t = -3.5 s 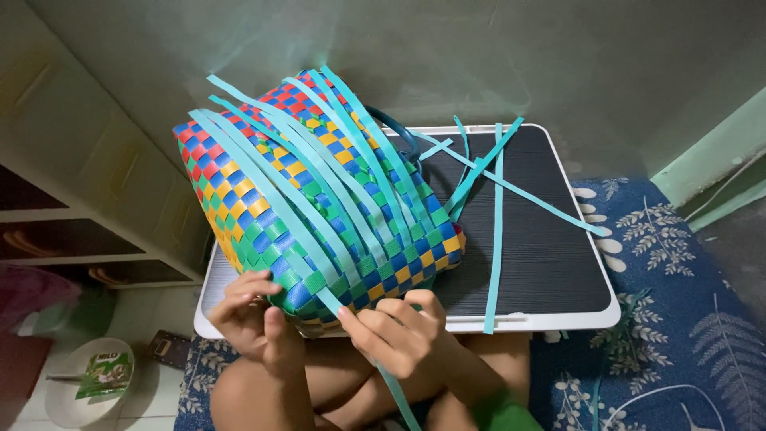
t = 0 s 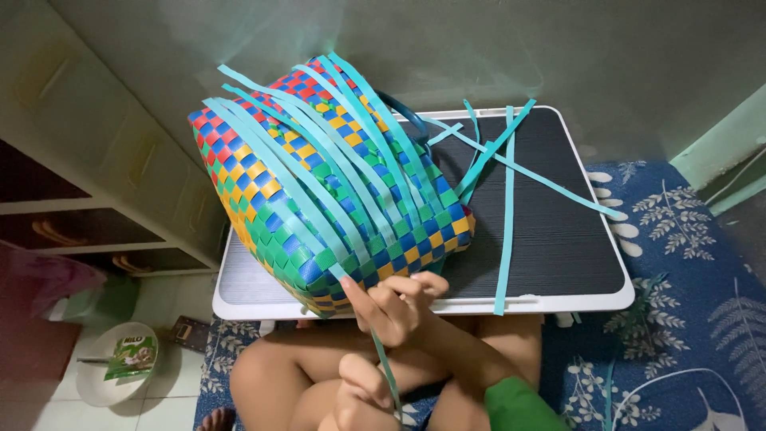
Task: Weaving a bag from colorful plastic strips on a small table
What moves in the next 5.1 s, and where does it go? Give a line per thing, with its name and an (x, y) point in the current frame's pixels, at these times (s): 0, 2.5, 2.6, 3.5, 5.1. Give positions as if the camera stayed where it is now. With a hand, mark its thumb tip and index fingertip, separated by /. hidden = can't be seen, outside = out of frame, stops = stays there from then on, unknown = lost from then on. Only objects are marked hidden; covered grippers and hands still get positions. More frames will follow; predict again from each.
light blue plastic strip: (321, 255) (307, 240) (304, 240) (287, 220) (285, 219)
right hand: (363, 300)/(341, 283) (331, 281)/(317, 260) (332, 311)/(320, 276) (331, 286)/(329, 268) (354, 306)/(356, 301)

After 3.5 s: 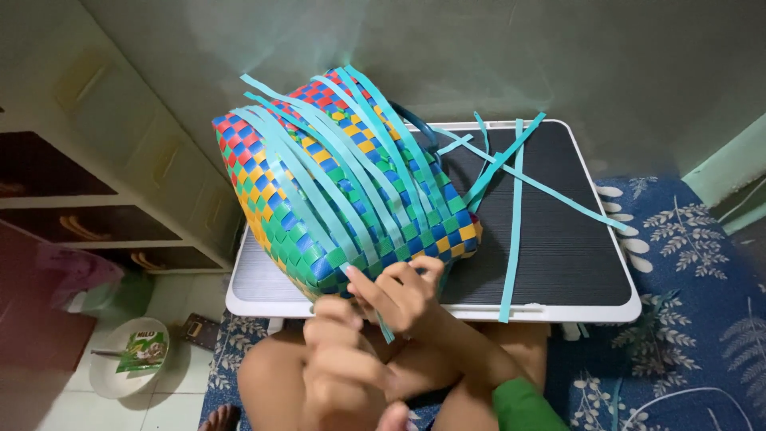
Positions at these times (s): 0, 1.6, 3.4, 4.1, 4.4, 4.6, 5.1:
light blue plastic strip: (311, 221) (300, 221) (329, 200) (293, 192) (272, 191) (264, 192) (259, 188)
left hand: (399, 411)/(377, 397) (238, 422)/(239, 404) unknown
right hand: (350, 286)/(348, 269) (370, 307)/(373, 302) (370, 288)/(339, 272) (343, 282)/(343, 273) (353, 290)/(347, 275) (344, 283)/(341, 270) (348, 282)/(341, 270)

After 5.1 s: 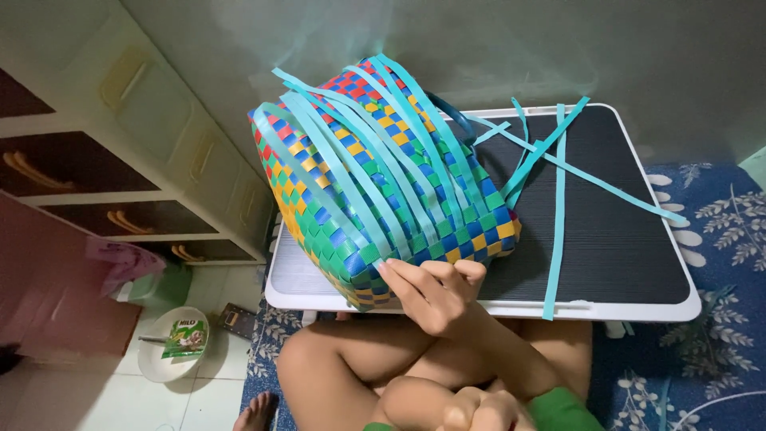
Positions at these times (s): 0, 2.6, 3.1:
light blue plastic strip: (305, 180) (313, 162) (313, 162)
left hand: (269, 396)/(270, 400) outside (461, 378)/(433, 358)
right hand: (387, 276)/(380, 263) (496, 276)/(481, 267) (534, 249)/(544, 212)

